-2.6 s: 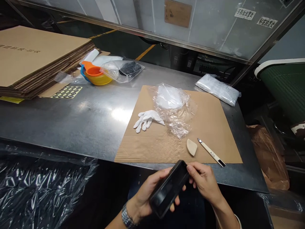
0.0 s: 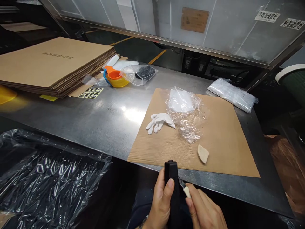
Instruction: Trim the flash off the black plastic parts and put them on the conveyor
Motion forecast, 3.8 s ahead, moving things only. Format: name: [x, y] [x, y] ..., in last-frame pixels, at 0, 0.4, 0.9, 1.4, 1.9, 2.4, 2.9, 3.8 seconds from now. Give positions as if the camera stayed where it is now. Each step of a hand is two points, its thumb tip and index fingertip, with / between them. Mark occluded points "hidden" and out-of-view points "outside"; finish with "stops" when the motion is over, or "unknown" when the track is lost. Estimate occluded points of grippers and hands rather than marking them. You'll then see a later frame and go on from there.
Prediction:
cream-handled utility knife: [188, 193] [187, 193] [187, 191] [181, 192] [185, 191] [181, 193] [181, 193] [180, 191]
right hand: [189, 203]/[184, 185] [188, 203]/[184, 185] [189, 201]/[184, 185] [182, 201]/[180, 185] [186, 201]/[183, 184] [183, 202]/[181, 187] [186, 200]/[183, 183] [183, 200]/[179, 183]

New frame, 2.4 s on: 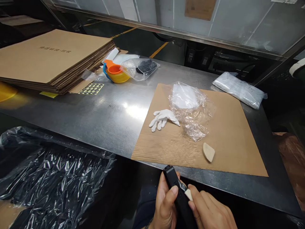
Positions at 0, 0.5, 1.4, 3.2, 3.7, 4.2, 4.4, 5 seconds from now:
black rectangular plastic part: [180, 197] [180, 198] [180, 199] [186, 180] [204, 195] [206, 209] stops
cream-handled utility knife: [189, 195] [189, 195] [188, 193] [236, 160] stops
left hand: [175, 185]/[174, 172] [174, 187]/[174, 173] [175, 190]/[176, 173] [172, 168]/[170, 158] unknown
right hand: [191, 204]/[188, 187] [194, 201]/[190, 183] [191, 202]/[186, 183] [195, 195]/[192, 176] [221, 183]/[211, 179] [220, 183]/[210, 184] stops

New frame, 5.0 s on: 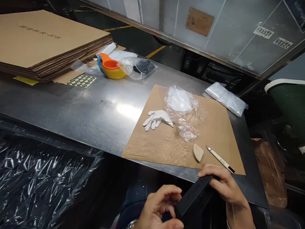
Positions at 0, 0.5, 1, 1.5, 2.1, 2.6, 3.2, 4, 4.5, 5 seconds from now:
black rectangular plastic part: [194, 198] [194, 198] [193, 199] [193, 201] [195, 206] [195, 207] [193, 202] [192, 198] [189, 195] [187, 193]
left hand: [181, 228]/[182, 195] [181, 228]/[181, 200] outside/[177, 212] outside/[178, 227] outside outside outside/[186, 207] outside/[191, 206] outside/[186, 196] outside/[180, 190]
right hand: [205, 178]/[199, 178] [204, 178]/[198, 179] [200, 177]/[195, 177] [198, 180]/[194, 180] [199, 182]/[196, 184] [200, 183]/[196, 185] [199, 180]/[193, 180] [197, 177]/[192, 178] [195, 175]/[190, 176] [194, 175]/[189, 174]

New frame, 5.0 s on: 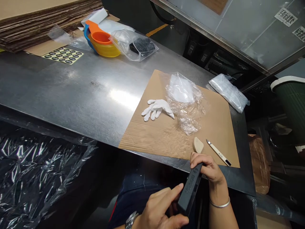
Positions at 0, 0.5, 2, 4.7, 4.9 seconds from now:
black rectangular plastic part: [190, 188] [189, 186] [186, 175] hidden [175, 135]
left hand: [185, 228]/[183, 185] [182, 224]/[176, 181] [177, 209]/[174, 175] unknown
right hand: [197, 169]/[191, 169] [194, 166]/[189, 167] [190, 156]/[185, 158] [190, 99]/[189, 99] [196, 100]/[194, 104]

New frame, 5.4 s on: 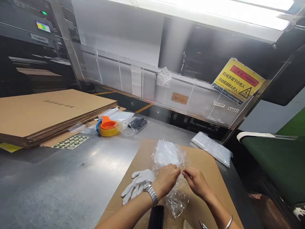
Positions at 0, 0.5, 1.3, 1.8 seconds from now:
black rectangular plastic part: [156, 218] [156, 218] outside outside
small clear plastic bag: [175, 170] [170, 182] [123, 223] [133, 222]
left hand: [178, 172]/[180, 176] [171, 188]/[170, 200] [117, 223]/[120, 226] outside
right hand: [183, 174]/[184, 180] [172, 194]/[179, 200] outside outside

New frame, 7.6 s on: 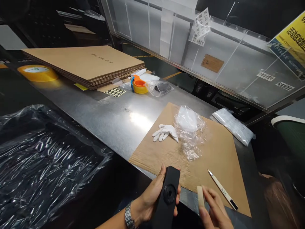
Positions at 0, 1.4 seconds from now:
black rectangular plastic part: [167, 196] [163, 188]
left hand: [166, 164]/[181, 170] [165, 166]/[172, 173]

